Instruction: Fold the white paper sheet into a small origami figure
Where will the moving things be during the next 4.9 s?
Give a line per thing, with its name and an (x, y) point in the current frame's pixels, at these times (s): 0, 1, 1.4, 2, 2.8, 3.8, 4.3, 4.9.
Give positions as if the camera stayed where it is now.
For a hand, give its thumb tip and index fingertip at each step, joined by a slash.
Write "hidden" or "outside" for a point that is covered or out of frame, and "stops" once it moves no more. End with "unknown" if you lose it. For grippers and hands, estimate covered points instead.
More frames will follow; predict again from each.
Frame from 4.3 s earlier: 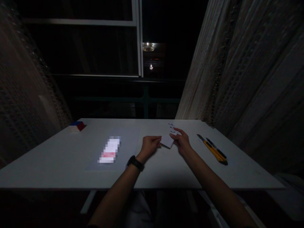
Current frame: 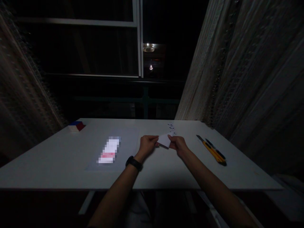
right hand: (168, 137)/(169, 138) (164, 138)/(168, 142) (163, 139)/(165, 144) (165, 139)/(167, 142) (168, 135)/(173, 140) (173, 132)/(175, 138) (174, 131)/(175, 138) (169, 138)/(165, 137)

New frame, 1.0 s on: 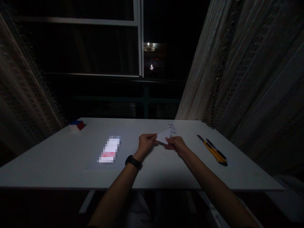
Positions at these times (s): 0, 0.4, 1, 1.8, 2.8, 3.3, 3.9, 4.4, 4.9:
white folded paper: (163, 136) (163, 135) (164, 134) (166, 139) (169, 142) (169, 141) (163, 138) (165, 138) (166, 144)
left hand: (158, 137)/(158, 135) (157, 136)/(156, 133) (158, 135)/(157, 133) (160, 137)/(159, 135) (162, 141)/(162, 139) (162, 141)/(162, 139) (157, 137)/(157, 138) (160, 136)/(158, 132) (161, 137)/(160, 137)
right hand: (164, 138)/(169, 142) (163, 138)/(165, 143) (165, 138)/(168, 142) (168, 135)/(173, 140) (174, 131)/(175, 137) (175, 130)/(175, 138) (169, 138)/(165, 136) (167, 137)/(167, 137) (167, 138)/(166, 130)

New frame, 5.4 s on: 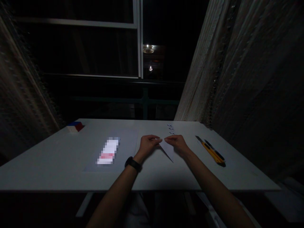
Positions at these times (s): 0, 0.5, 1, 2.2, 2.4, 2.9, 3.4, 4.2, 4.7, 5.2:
white folded paper: (167, 148) (169, 149) (171, 148) (165, 142) (164, 143) (165, 146) (164, 147) (155, 146) (156, 144) (162, 151)
left hand: (162, 140)/(160, 139) (163, 142)/(161, 139) (165, 144)/(163, 141) (160, 140)/(159, 138) (160, 140)/(159, 138) (162, 141)/(161, 140) (162, 142)/(161, 144) (156, 137)/(154, 141) (157, 137)/(155, 141) (160, 137)/(161, 142)
right hand: (165, 141)/(165, 140) (166, 141)/(166, 139) (169, 142)/(169, 141) (167, 137)/(168, 142) (165, 137)/(167, 142) (166, 139)/(167, 142) (163, 144)/(167, 146) (169, 146)/(168, 148) (168, 144)/(165, 137) (162, 144)/(164, 146)

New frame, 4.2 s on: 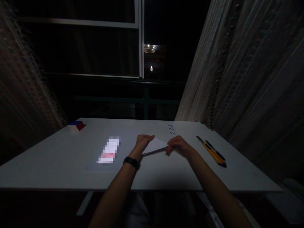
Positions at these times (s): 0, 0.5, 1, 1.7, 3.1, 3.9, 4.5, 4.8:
white folded paper: (155, 146) (155, 143) (162, 151) (150, 142) (154, 144) (163, 144) (170, 142) (176, 140)
left hand: (156, 136)/(154, 140) (156, 136)/(155, 140) (160, 136)/(161, 141) (146, 131)/(143, 136) (153, 136)/(152, 138) (161, 142)/(160, 144) (162, 145)/(162, 147) (158, 139)/(157, 141)
right hand: (168, 145)/(168, 148) (168, 144)/(165, 136) (161, 143)/(164, 145) (164, 143)/(162, 145) (170, 143)/(169, 145) (165, 139)/(166, 142) (171, 134)/(172, 138) (176, 132)/(177, 135)

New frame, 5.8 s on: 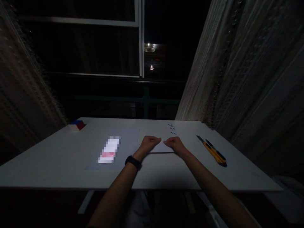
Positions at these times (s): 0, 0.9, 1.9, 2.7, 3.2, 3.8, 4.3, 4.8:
white folded paper: (162, 147) (153, 141) (163, 139) (163, 139) (158, 137) (157, 138) (160, 136) (160, 135)
left hand: (161, 139)/(160, 143) (150, 133)/(149, 139) (162, 145)/(158, 135) (164, 146)/(160, 136) (156, 133)/(159, 138) (153, 132)/(158, 136) (155, 133)/(159, 135) (156, 133)/(158, 133)
right hand: (163, 142)/(166, 145) (169, 138)/(170, 142) (168, 134)/(167, 137) (169, 140)/(166, 136) (164, 145)/(163, 135) (160, 150)/(161, 134) (163, 147)/(162, 135) (165, 143)/(162, 134)

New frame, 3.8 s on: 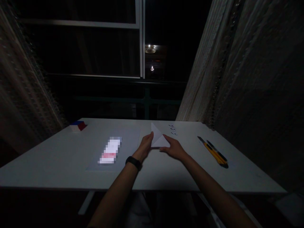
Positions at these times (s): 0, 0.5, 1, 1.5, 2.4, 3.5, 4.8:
left hand: (154, 133)/(158, 136) (156, 133)/(159, 135) (156, 133)/(159, 134) (156, 135)/(158, 132) (158, 137)/(158, 132) (156, 145)/(159, 134) (160, 139)/(159, 136)
right hand: (160, 150)/(161, 135) (163, 147)/(162, 135) (165, 143)/(162, 134) (164, 144)/(162, 135) (165, 145)/(162, 135) (174, 132)/(167, 137) (169, 140)/(166, 139)

